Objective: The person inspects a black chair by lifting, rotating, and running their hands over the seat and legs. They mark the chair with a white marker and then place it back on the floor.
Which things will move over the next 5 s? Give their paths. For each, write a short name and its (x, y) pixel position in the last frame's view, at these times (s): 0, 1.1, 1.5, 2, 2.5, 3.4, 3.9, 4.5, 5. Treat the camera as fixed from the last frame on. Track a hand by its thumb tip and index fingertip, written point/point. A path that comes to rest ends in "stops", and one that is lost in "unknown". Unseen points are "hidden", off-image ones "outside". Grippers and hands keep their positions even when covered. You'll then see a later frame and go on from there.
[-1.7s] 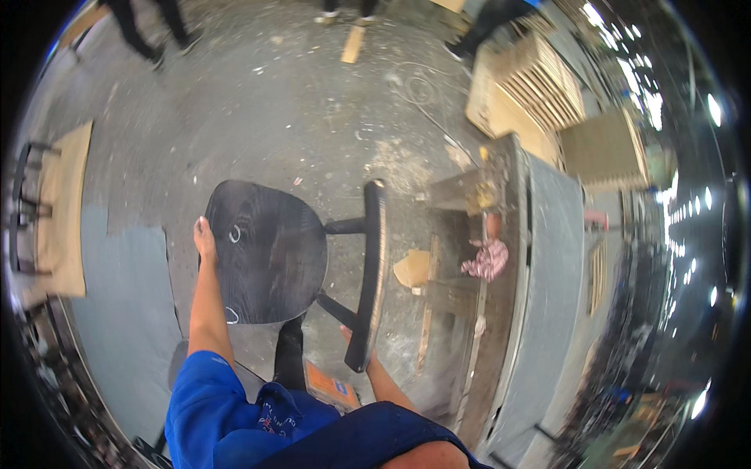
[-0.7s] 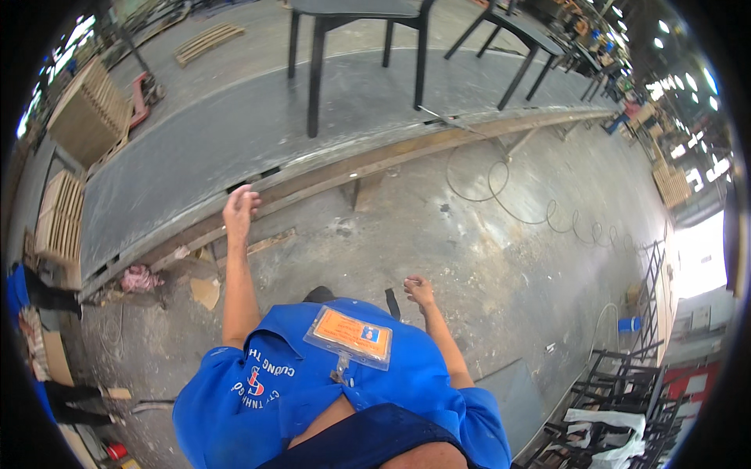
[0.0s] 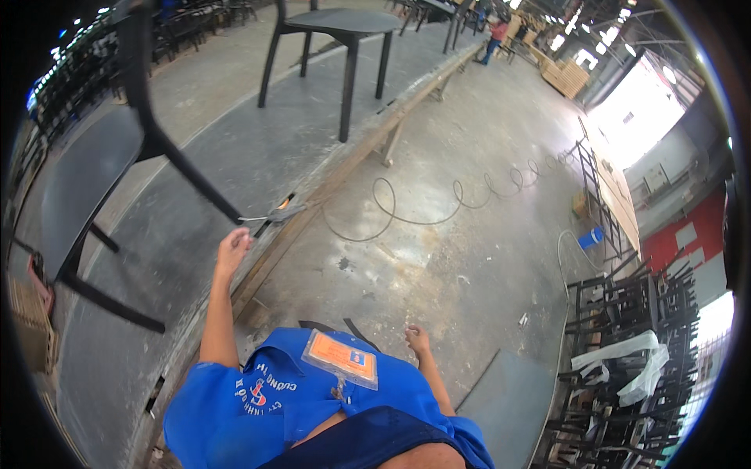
black wooden chair: (340, 23) (357, 24) (378, 16) (411, 11) (408, 11) (383, 2) stops
black wooden chair: (94, 188) (94, 188) (94, 188) (94, 188) (94, 188) (94, 188) (94, 188) (94, 188) (82, 205)
air blow gun with orange trigger: (280, 211) (280, 211) (280, 211) (280, 211) (280, 211) (280, 211) (276, 230) (154, 234) (97, 366)
left hand: (248, 236)/(248, 229) (339, 93)/(329, 95) (356, 88)/(352, 90) (405, 52)/(399, 55) (410, 48)/(400, 49) (379, 210)/(373, 217) (285, 224)/(281, 240) (157, 222)/(152, 221) (80, 328)/(88, 329)
right hand: (403, 330)/(407, 328) (390, 50)/(397, 42) (382, 49)/(383, 50) (424, 41)/(424, 40) (426, 37)/(426, 36) (335, 120)/(329, 119) (301, 153)/(297, 154) (132, 121)/(124, 105) (115, 68)/(116, 61)

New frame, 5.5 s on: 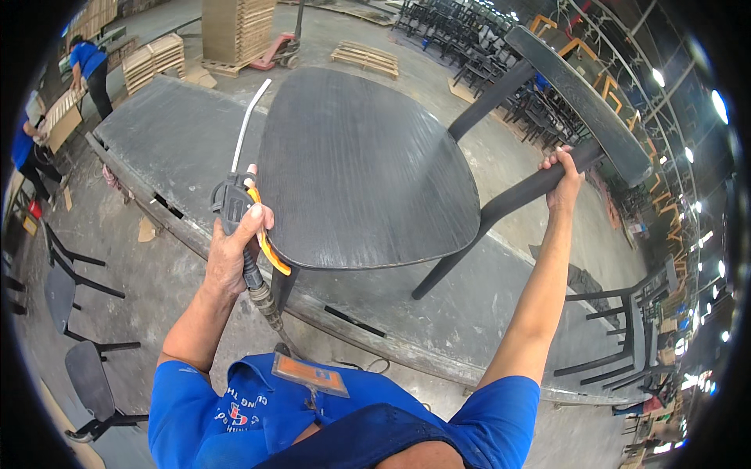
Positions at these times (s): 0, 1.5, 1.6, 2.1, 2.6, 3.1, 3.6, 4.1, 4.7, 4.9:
black wooden chair: (370, 176) (516, 330) (517, 336) (522, 352) (513, 324) (516, 302) (508, 277) (504, 266) (503, 249) (501, 239)
air blow gun with orange trigger: (238, 213) outside outside (635, 398) (476, 395) (352, 438) (439, 439) (345, 457) (519, 458) (481, 439)
left hand: (256, 204)/(257, 177) outside/(552, 466) outside/(556, 464) (646, 428)/(617, 403) (471, 380)/(427, 351) (343, 408)/(320, 397) (422, 412)/(398, 396) (347, 419)/(332, 427) (528, 456)/(512, 431) (483, 440)/(472, 415)
right hand: (560, 150)/(563, 149) (606, 426)/(615, 418) (596, 438)/(606, 430) (585, 448)/(592, 442) (596, 421)/(600, 414) (608, 387)/(617, 373) (631, 348)/(628, 333) (631, 330)/(639, 323) (636, 319)/(645, 307) (638, 306)/(643, 296)

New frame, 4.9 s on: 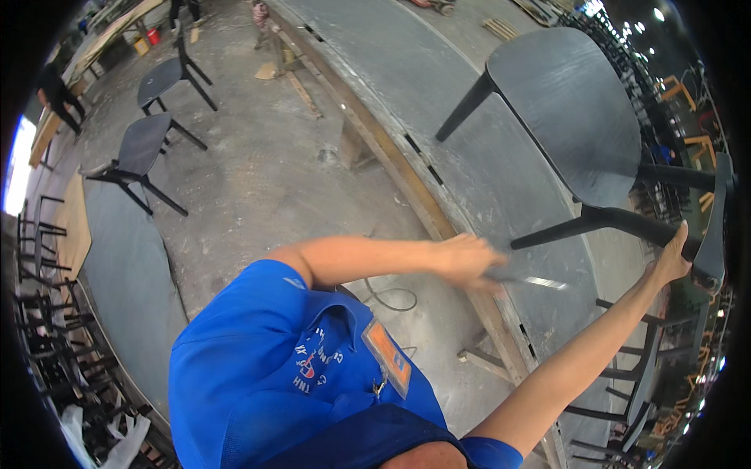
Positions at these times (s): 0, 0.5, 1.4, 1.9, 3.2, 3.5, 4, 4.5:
black wooden chair: (569, 117) (569, 120) (580, 114) (578, 105) (570, 126) (557, 100) (545, 98) (531, 108)
air blow gun with orange trigger: (499, 274) (395, 120) (406, 142) stops
left hand: (498, 286)/(496, 257) (404, 124)/(396, 137) (300, 207)/(292, 193) (294, 239)/(299, 228) (272, 254)/(280, 243) (305, 221)/(302, 209) (422, 59)/(429, 31) (455, 90)/(464, 52)
right hand: (681, 221)/(686, 231) (691, 228)/(689, 241) (688, 216)/(686, 231) (684, 206)/(685, 219) (676, 210)/(680, 219) (676, 218)/(686, 228) (648, 280)/(651, 288) (578, 341)/(582, 354)

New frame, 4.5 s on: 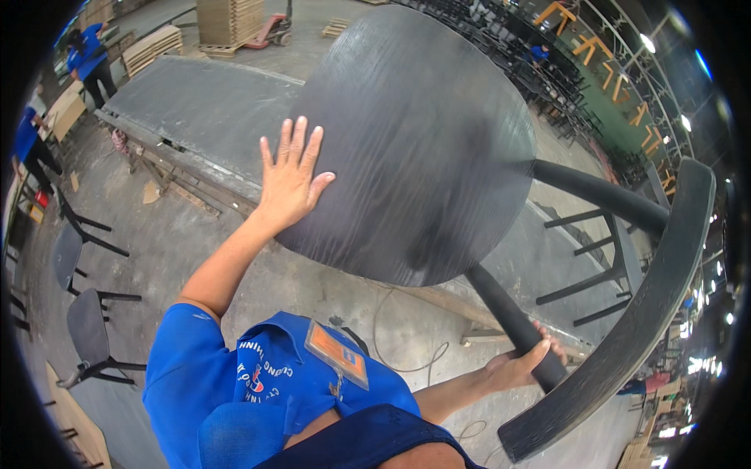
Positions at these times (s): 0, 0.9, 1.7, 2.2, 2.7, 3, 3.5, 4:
black wooden chair: (411, 152) (402, 165) (410, 168) (401, 161) (431, 122) (503, 127) (526, 129) (410, 118)
left hand: (329, 175)/(318, 130) (313, 213)/(299, 178) (400, 291)/(420, 254) (378, 270)/(404, 242) (235, 254)/(234, 251) (243, 228)/(244, 228) (240, 218)/(235, 217) (217, 214)/(213, 209)
right hand: (548, 341)/(557, 347) (547, 335)/(557, 343) (536, 330)/(548, 342) (556, 293)/(569, 304) (607, 241)/(605, 246) (634, 237)/(631, 238) (649, 214)/(643, 214) (604, 205)/(607, 207)

